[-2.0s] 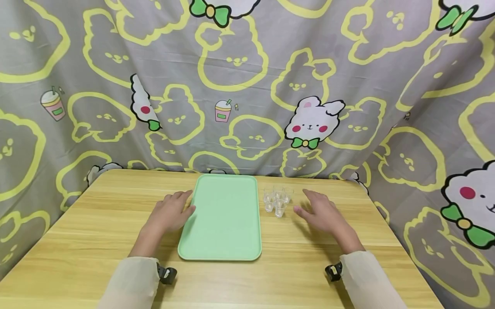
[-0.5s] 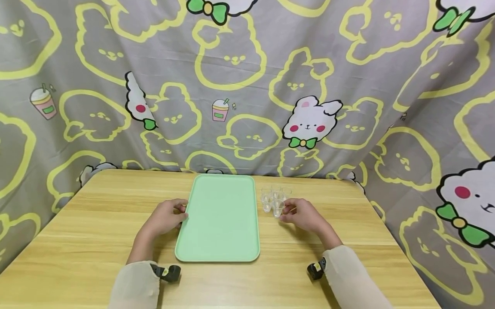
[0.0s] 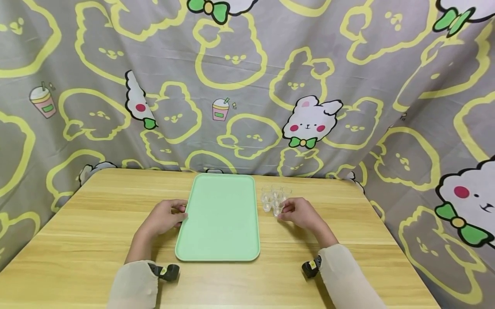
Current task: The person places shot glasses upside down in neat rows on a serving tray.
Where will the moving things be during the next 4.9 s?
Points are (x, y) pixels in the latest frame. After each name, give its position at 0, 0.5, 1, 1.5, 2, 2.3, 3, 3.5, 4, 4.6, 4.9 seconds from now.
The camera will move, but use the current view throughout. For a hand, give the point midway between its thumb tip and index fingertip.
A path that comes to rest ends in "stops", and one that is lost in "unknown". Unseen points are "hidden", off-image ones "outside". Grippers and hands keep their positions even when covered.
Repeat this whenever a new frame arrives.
clear shot glass: (278, 208) (278, 207) (279, 207) (281, 206) (285, 203) (284, 195) (267, 177) (254, 172) (247, 175) (242, 180) (243, 183)
right hand: (280, 214) (278, 215) (278, 215) (280, 215) (285, 211) (283, 201) (269, 183) (257, 178) (252, 178) (246, 181) (243, 182)

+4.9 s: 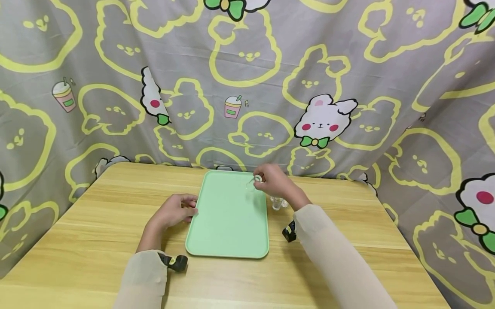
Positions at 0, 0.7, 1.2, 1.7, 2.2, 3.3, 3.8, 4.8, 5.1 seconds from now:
clear shot glass: (254, 181) (252, 191) stops
right hand: (253, 180) (251, 188) (249, 190) (249, 190) (253, 187) (282, 180) (297, 184) (301, 195) (298, 198)

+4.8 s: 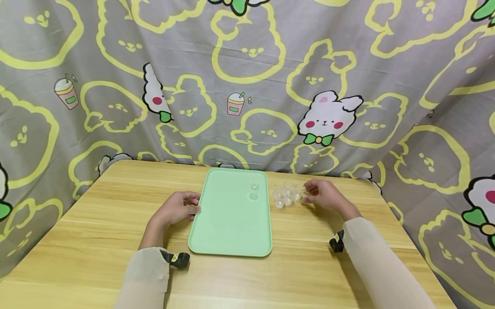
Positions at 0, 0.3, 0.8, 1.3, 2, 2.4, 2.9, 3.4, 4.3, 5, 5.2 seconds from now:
clear shot glass: (298, 193) (298, 193) (299, 193) (299, 192) (302, 191) (309, 188) (311, 177) (300, 168) (262, 165) (250, 173) (248, 174)
right hand: (304, 193) (301, 197) (299, 199) (298, 198) (301, 197) (308, 192) (310, 183) (300, 175) (263, 169) (251, 177) (249, 177)

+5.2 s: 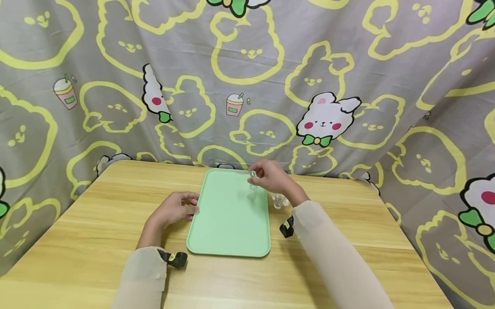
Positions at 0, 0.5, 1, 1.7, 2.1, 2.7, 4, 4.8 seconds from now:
clear shot glass: (247, 174) (244, 178) (241, 182) (241, 188) stops
right hand: (248, 177) (244, 180) (241, 182) (240, 185) (240, 187) (239, 188) (269, 175) (296, 182)

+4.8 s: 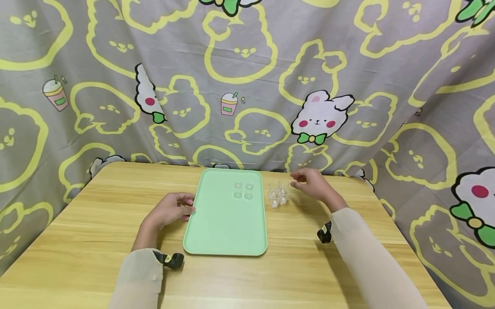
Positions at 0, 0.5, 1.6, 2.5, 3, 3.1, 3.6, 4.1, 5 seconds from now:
clear shot glass: (284, 188) (284, 188) (284, 188) (284, 187) (285, 186) (286, 185) (292, 177) (290, 171) (261, 166)
right hand: (292, 180) (292, 188) (287, 191) (283, 190) (284, 189) (286, 188) (291, 182) (290, 174) (263, 171)

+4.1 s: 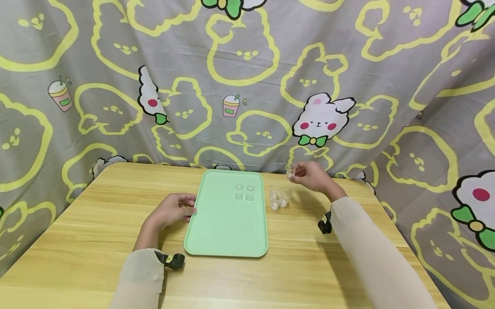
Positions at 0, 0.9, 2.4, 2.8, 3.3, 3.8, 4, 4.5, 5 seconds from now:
clear shot glass: (291, 173) (262, 167) (229, 177) (227, 180) (227, 185) (227, 189) stops
right hand: (291, 176) (264, 173) (230, 180) (227, 179) (225, 182) (224, 185) stops

